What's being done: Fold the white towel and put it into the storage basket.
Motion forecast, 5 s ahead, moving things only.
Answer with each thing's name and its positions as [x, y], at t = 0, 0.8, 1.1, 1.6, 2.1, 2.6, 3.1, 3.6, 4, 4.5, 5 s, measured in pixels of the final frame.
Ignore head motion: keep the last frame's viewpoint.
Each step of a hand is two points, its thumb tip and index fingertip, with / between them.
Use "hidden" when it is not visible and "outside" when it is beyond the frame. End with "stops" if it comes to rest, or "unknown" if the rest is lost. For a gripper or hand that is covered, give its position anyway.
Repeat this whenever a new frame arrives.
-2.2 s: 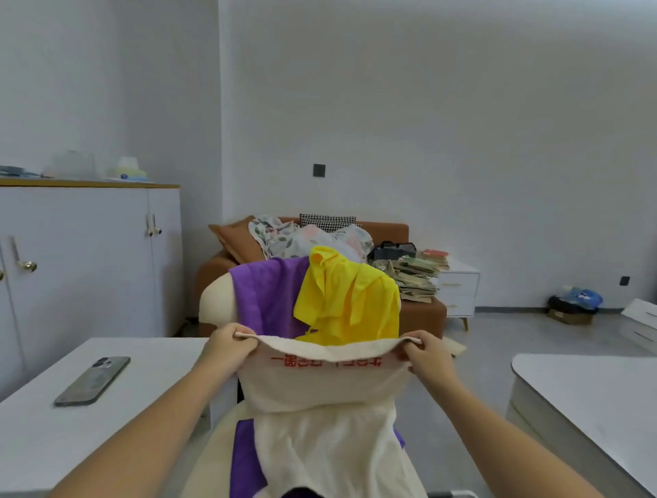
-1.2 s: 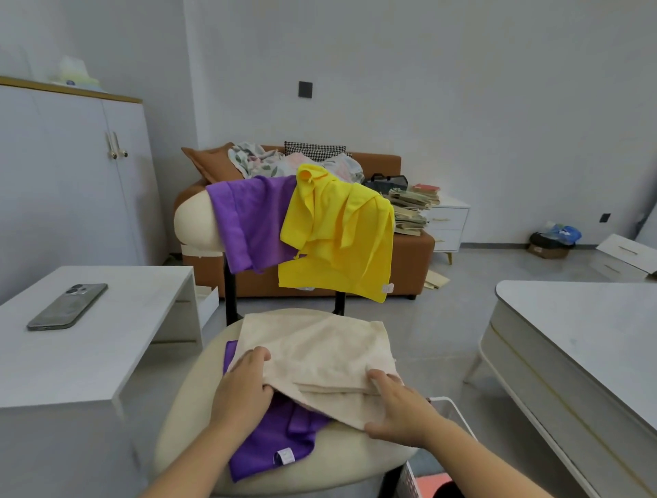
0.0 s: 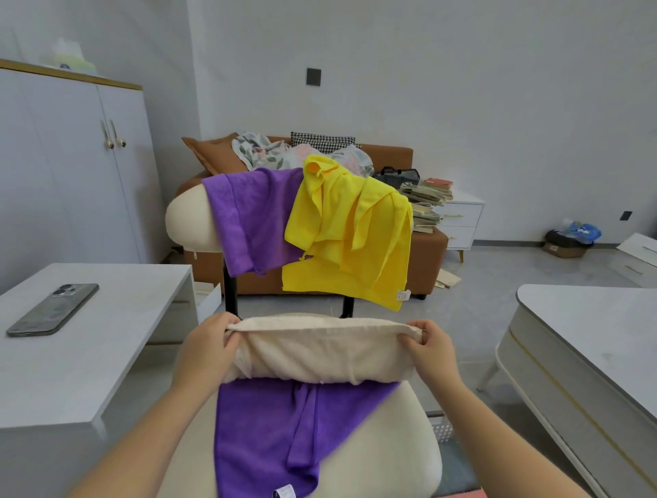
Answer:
cream-white towel with red stripe: [322, 351] [326, 345] [332, 389] [341, 382] [338, 383] [336, 387] [336, 384] [338, 388] [336, 388] [332, 365] [328, 330]
left hand: [236, 329]/[240, 327] [220, 255]/[209, 271] [314, 316]/[319, 301] [354, 312]/[356, 299] [338, 311]/[344, 296] [346, 298]/[357, 312] [335, 300]/[338, 300] [356, 315]/[361, 309] [356, 311]/[359, 313] [313, 312]/[299, 321] [235, 261]/[220, 271]
right hand: [403, 334]/[404, 330] [421, 261]/[424, 255] [355, 313]/[352, 302] [360, 309]/[357, 282] [358, 311]/[355, 283] [351, 312]/[350, 283] [354, 308]/[355, 289] [357, 303]/[357, 277] [357, 303]/[365, 301] [400, 263]/[410, 266] [448, 218]/[457, 222]

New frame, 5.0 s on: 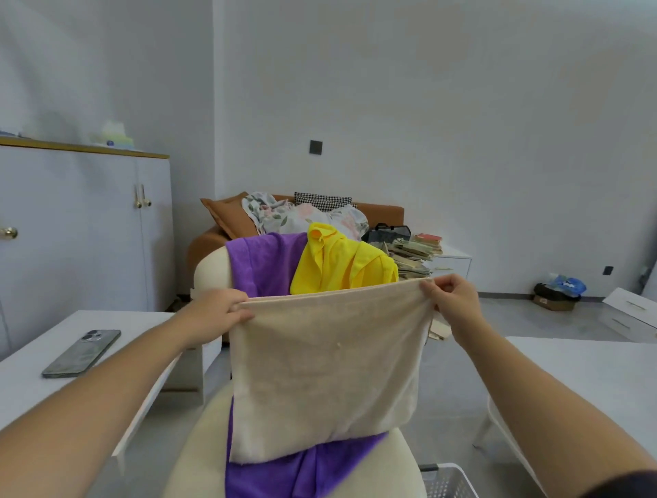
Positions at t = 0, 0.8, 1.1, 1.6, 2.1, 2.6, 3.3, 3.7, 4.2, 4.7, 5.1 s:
cream-white towel with red stripe: [326, 370] [339, 303] [341, 305] [324, 374] [314, 373] [313, 395] [314, 413] [312, 405] [312, 411] [312, 412] [313, 420]
left hand: [255, 312]/[243, 320] [235, 164]/[229, 176] [226, 172]/[228, 182] [239, 257]/[239, 271] [245, 321]/[247, 322] [240, 414]/[248, 407] [239, 387]/[233, 396] [237, 399]/[240, 397] [220, 415]/[227, 406] [223, 419]/[229, 413] [235, 432]/[228, 428]
right hand: [420, 280]/[427, 284] [473, 182]/[470, 180] [467, 201]/[462, 205] [410, 268]/[410, 280] [389, 324]/[387, 330] [377, 407]/[375, 409] [392, 396]/[390, 395] [385, 411]/[388, 416] [390, 421]/[389, 426] [391, 435]/[391, 438] [398, 437]/[392, 441]

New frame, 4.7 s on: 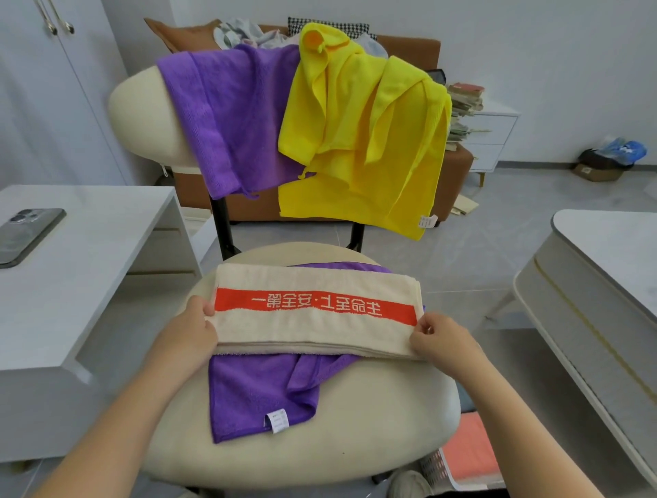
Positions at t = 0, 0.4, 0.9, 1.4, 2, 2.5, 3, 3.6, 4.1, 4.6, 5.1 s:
cream-white towel with red stripe: [317, 310] [319, 319] [320, 320] [324, 321] [318, 320] [320, 321] [311, 320] [319, 321] [330, 321] [342, 318] [343, 318]
left hand: [200, 319]/[209, 311] [218, 334]/[210, 328] [296, 300]/[293, 266] [262, 296]/[238, 276] [291, 294]/[284, 271] [265, 290]/[243, 268] [241, 290]/[216, 277] [239, 311]/[224, 316] [262, 275]/[269, 295] [277, 276]/[282, 254] [294, 284]/[298, 260]
right hand: [420, 335]/[420, 340] [428, 338]/[421, 341] [346, 306]/[351, 276] [383, 303]/[400, 287] [351, 298]/[356, 279] [374, 295]/[392, 279] [375, 294]/[388, 279] [270, 311]/[282, 280] [273, 299]/[266, 284] [299, 276]/[276, 283] [315, 310]/[301, 290]

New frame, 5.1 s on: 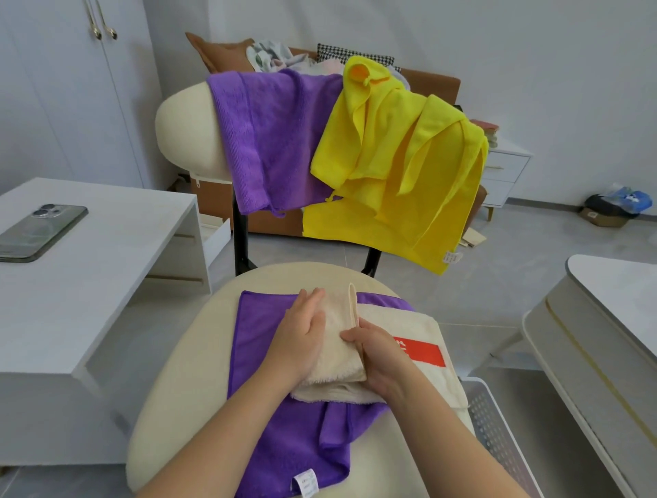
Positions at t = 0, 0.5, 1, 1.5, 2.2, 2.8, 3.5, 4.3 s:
cream-white towel with red stripe: [364, 349] [367, 347] [361, 351] [341, 351] [346, 351] [360, 351] [372, 351] [373, 352]
left hand: [318, 309]/[321, 284] [326, 314]/[332, 287] [313, 295]/[321, 289] [244, 333]/[253, 330] [262, 294]/[273, 311] [318, 302]/[324, 271] [326, 331]/[323, 299] [311, 306]/[318, 327]
right hand: [337, 338]/[323, 316] [348, 336]/[336, 315] [350, 311]/[323, 305] [287, 355]/[299, 317] [287, 331]/[288, 308] [340, 334]/[329, 316] [344, 322]/[339, 288] [344, 323]/[336, 304]

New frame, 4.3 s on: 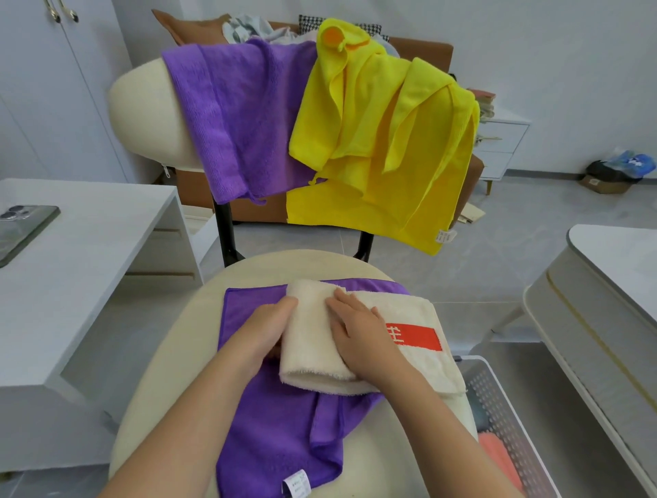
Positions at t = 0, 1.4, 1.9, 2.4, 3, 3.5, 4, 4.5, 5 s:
cream-white towel with red stripe: [364, 341] [380, 354] [372, 367] [373, 373] [369, 332] [377, 304] [375, 293] [359, 319] [367, 321]
left hand: [297, 298]/[305, 318] [371, 319]/[368, 308] [357, 320]/[347, 272] [345, 309]/[314, 314] [355, 309]/[354, 313] [326, 297]/[342, 289] [320, 274]/[351, 280] [323, 322]/[316, 286] [347, 295]/[323, 292]
right hand: [333, 313]/[324, 292] [403, 309]/[390, 312] [397, 317]/[370, 302] [388, 310]/[377, 295] [382, 303]/[371, 305] [400, 290]/[387, 288] [395, 284]/[385, 274] [394, 306]/[387, 302] [405, 284]/[391, 297]

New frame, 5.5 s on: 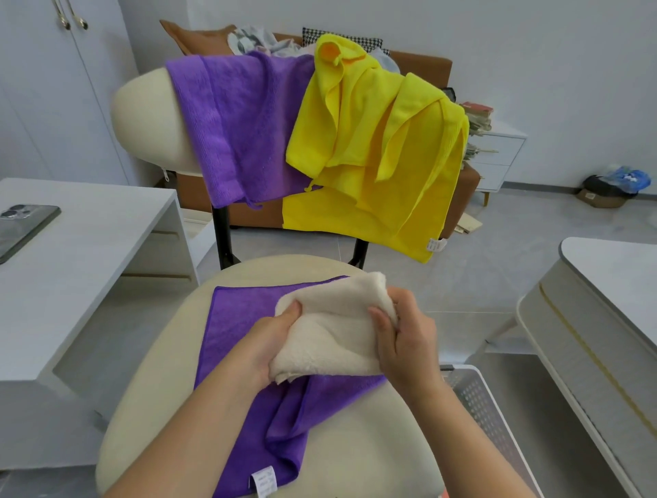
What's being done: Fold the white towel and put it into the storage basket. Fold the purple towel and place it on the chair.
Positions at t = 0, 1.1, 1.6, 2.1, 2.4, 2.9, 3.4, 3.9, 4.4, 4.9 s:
cream-white towel with red stripe: [335, 329] [545, 382] [466, 415] [450, 409] [443, 415] [443, 414] [438, 411] [464, 420] stops
purple towel with white tag: [282, 398] [282, 398] [282, 398] [282, 398] [282, 398] [282, 398] [282, 398] [282, 398] [282, 398] [276, 362]
left hand: [300, 301]/[311, 325] [498, 364]/[484, 349] [437, 407]/[414, 393] [429, 414]/[422, 377] [429, 415]/[422, 387] [427, 416]/[419, 389] [428, 427]/[429, 394] [468, 383]/[453, 346] [338, 331]/[328, 309] [323, 366]/[312, 340]
right hand: [372, 301]/[374, 298] [579, 385]/[570, 372] [499, 424]/[490, 403] [463, 417]/[468, 387] [463, 429]/[454, 429] [465, 414]/[451, 394] [458, 445]/[448, 398] [505, 398]/[490, 361] [406, 344]/[386, 306] [345, 344]/[356, 356]

